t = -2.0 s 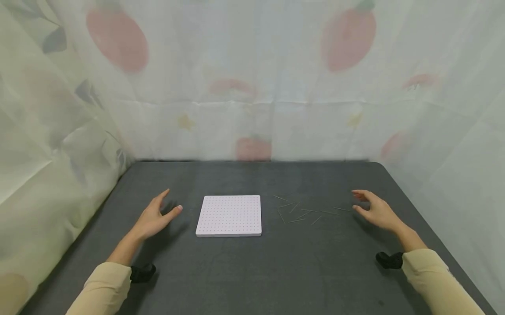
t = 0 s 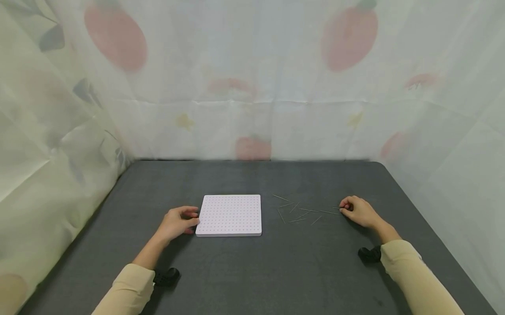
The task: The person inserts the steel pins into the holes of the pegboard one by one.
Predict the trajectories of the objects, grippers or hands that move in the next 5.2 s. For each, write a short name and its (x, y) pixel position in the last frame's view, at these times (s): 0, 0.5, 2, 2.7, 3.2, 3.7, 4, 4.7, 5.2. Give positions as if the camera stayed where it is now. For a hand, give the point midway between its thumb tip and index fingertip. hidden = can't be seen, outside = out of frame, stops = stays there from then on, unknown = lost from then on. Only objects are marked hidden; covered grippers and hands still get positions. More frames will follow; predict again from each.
thin steel pin: (339, 208) (340, 208) (337, 204) (317, 197) (302, 194) (283, 194) (271, 195) (251, 198) (243, 199)
right hand: (336, 211) (336, 211) (333, 202) (312, 197) (298, 193) (279, 193) (267, 195) (248, 195) (240, 197)

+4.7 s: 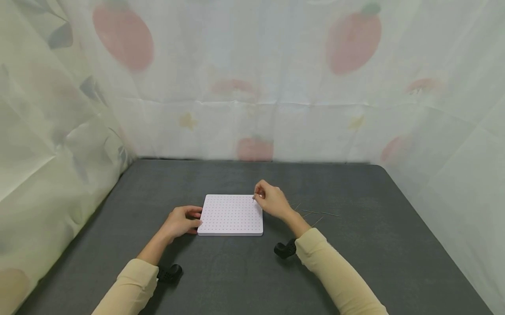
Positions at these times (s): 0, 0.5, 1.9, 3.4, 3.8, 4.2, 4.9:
thin steel pin: (253, 198) (245, 198) (237, 197) stops
right hand: (250, 195) (242, 196) (232, 197) (272, 197) (296, 193) (311, 198) (327, 210)

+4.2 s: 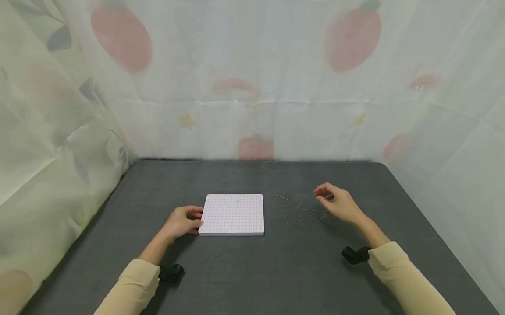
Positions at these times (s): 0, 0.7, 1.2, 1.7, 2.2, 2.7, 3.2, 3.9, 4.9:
thin steel pin: (332, 213) (332, 213) (332, 213) (330, 212) (331, 213) (330, 211) (322, 206) (303, 196) (275, 196)
right hand: (312, 197) (328, 209) (328, 213) (327, 215) (327, 215) (326, 211) (319, 204) (299, 196) (271, 194)

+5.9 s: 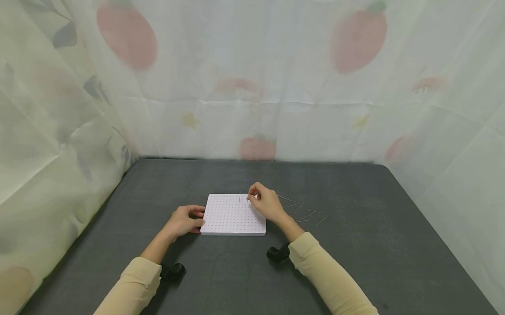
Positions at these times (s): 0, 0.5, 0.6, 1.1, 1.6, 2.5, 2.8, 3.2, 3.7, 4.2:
thin steel pin: (248, 199) (241, 202) (239, 202) stops
right hand: (244, 197) (236, 199) (234, 199) (232, 200) (231, 202) (244, 198) (256, 196) (272, 197) (294, 200) (309, 210)

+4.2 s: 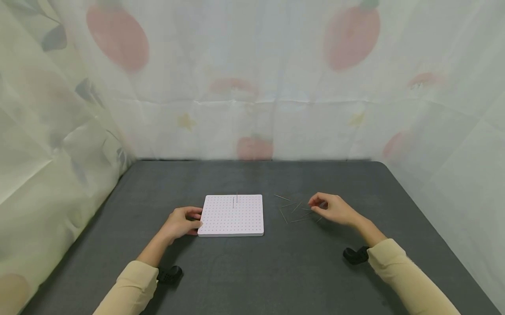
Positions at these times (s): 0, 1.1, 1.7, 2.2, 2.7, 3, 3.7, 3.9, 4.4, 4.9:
thin steel pin: (318, 220) (318, 220) (318, 220) (318, 220) (319, 219) (318, 215) (308, 211) (304, 209) (291, 205) (275, 203)
right hand: (306, 209) (315, 221) (316, 222) (316, 221) (316, 219) (314, 215) (304, 211) (301, 209) (287, 204) (271, 201)

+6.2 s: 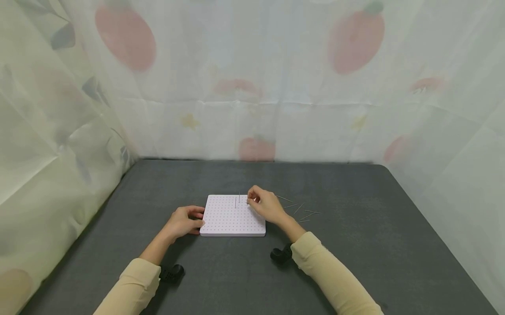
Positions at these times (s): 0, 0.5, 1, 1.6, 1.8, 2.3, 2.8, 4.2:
right hand: (243, 200) (239, 200) (238, 200) (237, 201) (239, 201) (250, 202) (265, 201) (294, 218)

